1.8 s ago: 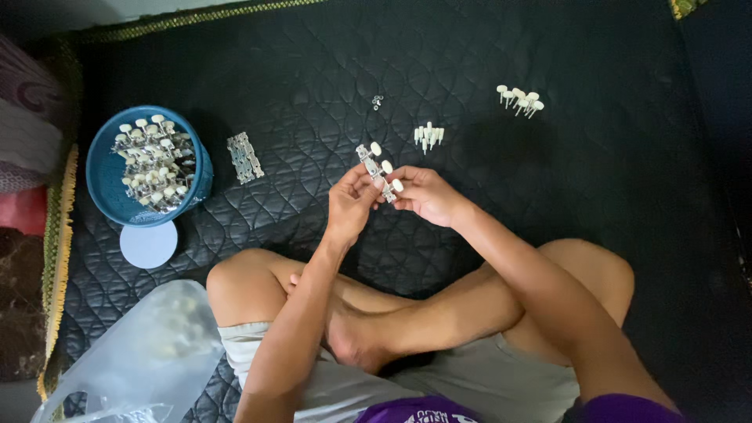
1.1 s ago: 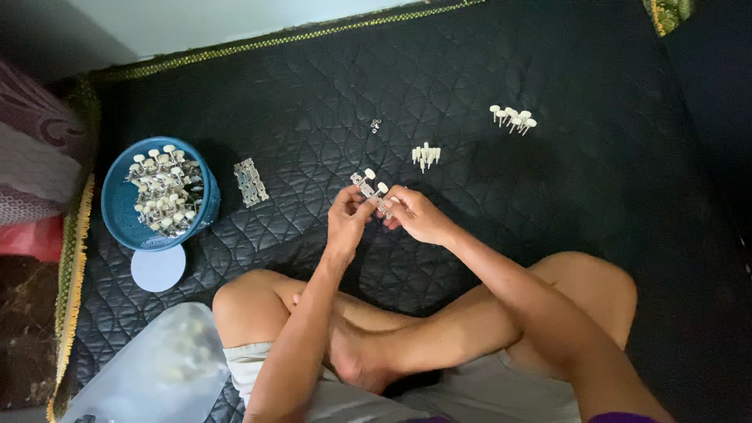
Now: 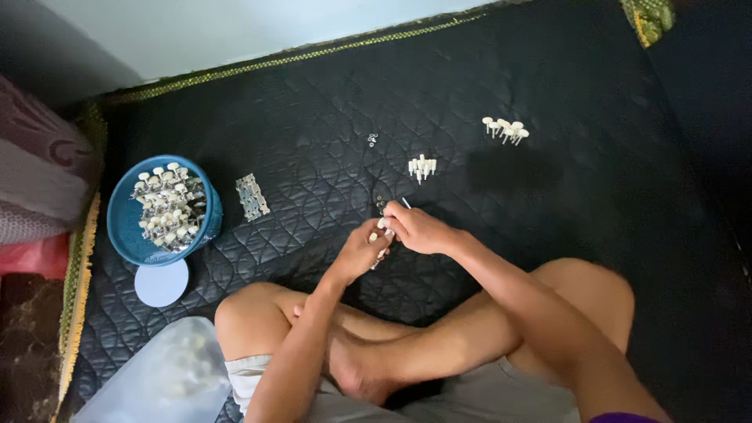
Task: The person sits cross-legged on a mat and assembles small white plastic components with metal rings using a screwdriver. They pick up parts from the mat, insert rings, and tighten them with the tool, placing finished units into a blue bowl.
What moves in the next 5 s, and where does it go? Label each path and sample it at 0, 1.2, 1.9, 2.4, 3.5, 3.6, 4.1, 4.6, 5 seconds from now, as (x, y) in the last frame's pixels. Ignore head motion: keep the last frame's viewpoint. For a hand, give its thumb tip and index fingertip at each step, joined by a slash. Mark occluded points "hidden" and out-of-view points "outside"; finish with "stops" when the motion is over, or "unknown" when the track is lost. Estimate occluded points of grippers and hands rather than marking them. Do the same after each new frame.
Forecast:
metal guitar tuner strip with three white knobs: (382, 242) (364, 212) (358, 215) (361, 216) (382, 225) (383, 225) (386, 226) stops
small metal ring: hidden hidden (372, 137) (396, 179) (389, 219) stops
left hand: (391, 236)/(389, 230) (363, 215)/(370, 214) (361, 213)/(365, 211) (362, 218)/(366, 215) (383, 225)/(384, 211) (384, 228)/(387, 217) (388, 226)/(387, 212) (394, 233)/(384, 211) (394, 234)/(382, 210)
right hand: (385, 221)/(389, 224) (395, 166)/(391, 162) (377, 143)/(377, 142) (395, 180)/(398, 176) (395, 221)/(391, 219) stops

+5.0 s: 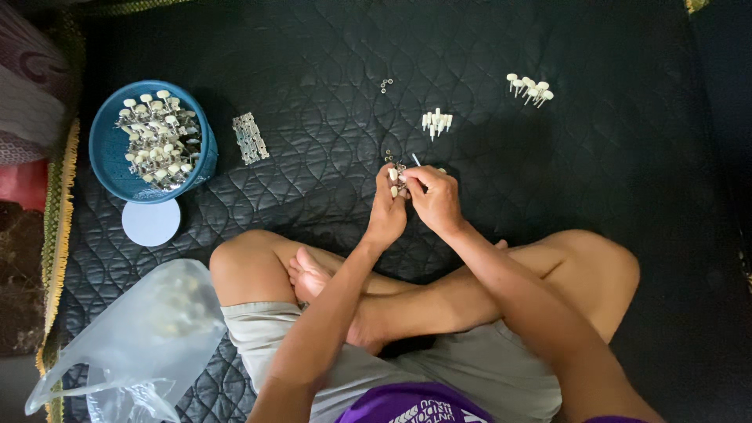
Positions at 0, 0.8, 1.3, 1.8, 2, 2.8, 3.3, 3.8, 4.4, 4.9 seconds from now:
left hand: (402, 192)/(392, 165) (400, 193)/(390, 165) (403, 192)/(395, 167) (410, 195)/(411, 180) (407, 193)/(409, 177) (395, 188)/(396, 176) (380, 170)/(393, 172) (387, 172)/(395, 174) stops
right hand: (408, 175)/(401, 176) (406, 177)/(402, 175) (404, 179)/(402, 176) (406, 179)/(398, 174) (410, 174)/(402, 167) (418, 190)/(433, 175) (499, 132)/(432, 158) (515, 132)/(425, 146) (528, 126)/(436, 133) (519, 124)/(431, 138)

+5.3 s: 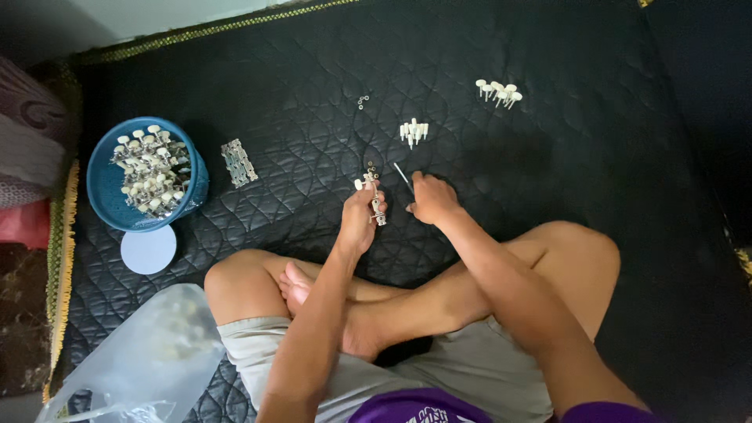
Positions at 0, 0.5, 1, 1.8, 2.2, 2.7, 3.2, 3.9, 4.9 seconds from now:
black-handled screwdriver: (410, 184) (401, 169) (398, 184) stops
right hand: (408, 209)/(417, 176) (413, 182)/(408, 162) (406, 183)/(400, 183) (404, 184)/(396, 185) (406, 183)/(397, 185) (403, 187)/(393, 187) (406, 189)/(396, 187) (400, 191)/(405, 200) (401, 203)/(400, 187)

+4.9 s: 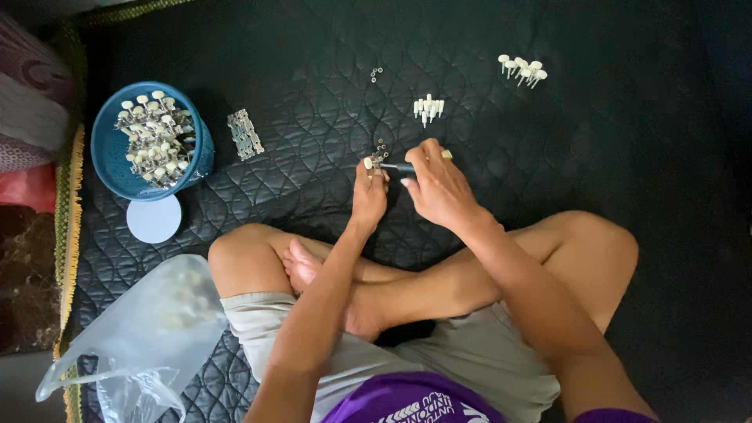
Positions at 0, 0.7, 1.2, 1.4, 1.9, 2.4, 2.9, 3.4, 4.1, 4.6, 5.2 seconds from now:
right hand: (411, 182)/(411, 166) (412, 184)/(415, 165) (419, 179)/(421, 174) (413, 176)/(421, 177) (409, 185)/(412, 172) (413, 180)/(415, 173) (409, 175)/(422, 179) (408, 183)/(414, 170) (405, 181)/(417, 183) stops

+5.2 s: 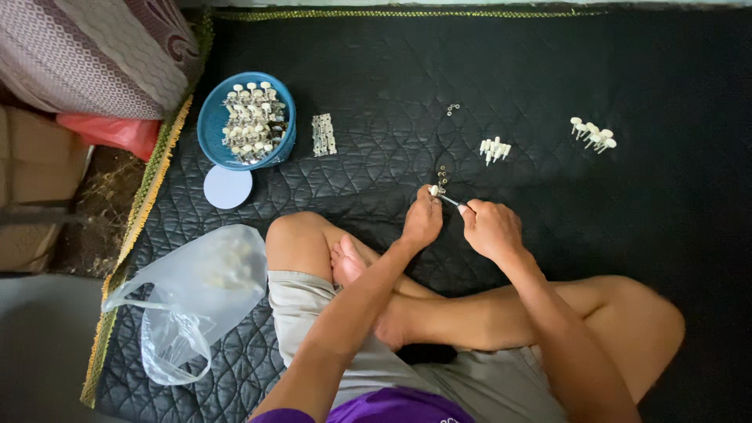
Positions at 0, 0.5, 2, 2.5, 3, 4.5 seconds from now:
metal guitar tuner strip with three white knobs: (437, 193) (436, 193) (427, 203) (434, 219) (437, 229) (444, 198)
left hand: (438, 201)/(435, 190) (437, 196)/(433, 187) (427, 186)/(434, 186) (429, 195)/(448, 196) (438, 199)/(451, 206) (419, 189)/(433, 177)
right hand: (464, 212)/(469, 210) (461, 215)/(471, 218) (471, 217)/(472, 208) (466, 207)/(465, 199) (445, 224)/(446, 213) (455, 207)/(458, 202)

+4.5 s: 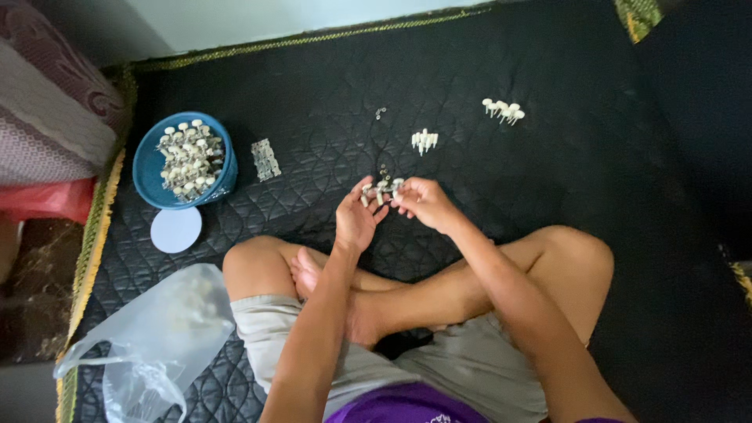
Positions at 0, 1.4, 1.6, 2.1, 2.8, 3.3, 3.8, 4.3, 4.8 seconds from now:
metal guitar tuner strip with three white knobs: (381, 192) (387, 204) (387, 203) (307, 195) (192, 148) (197, 153) (190, 157) stops
left hand: (359, 191)/(370, 178) (372, 190)/(379, 192) (384, 204)/(382, 200) (298, 198)/(305, 186) (202, 147)/(203, 144) (210, 172)/(209, 170) (332, 164)/(335, 165) (346, 182)/(344, 190) (326, 182)/(324, 184)
right hand: (394, 199)/(396, 194) (397, 193)/(393, 193) (398, 190)/(392, 194) (394, 186)/(393, 191) (396, 194)/(395, 195) (397, 194)/(396, 192) (420, 179)/(420, 177) (423, 180)/(425, 178) (424, 182)/(428, 178)

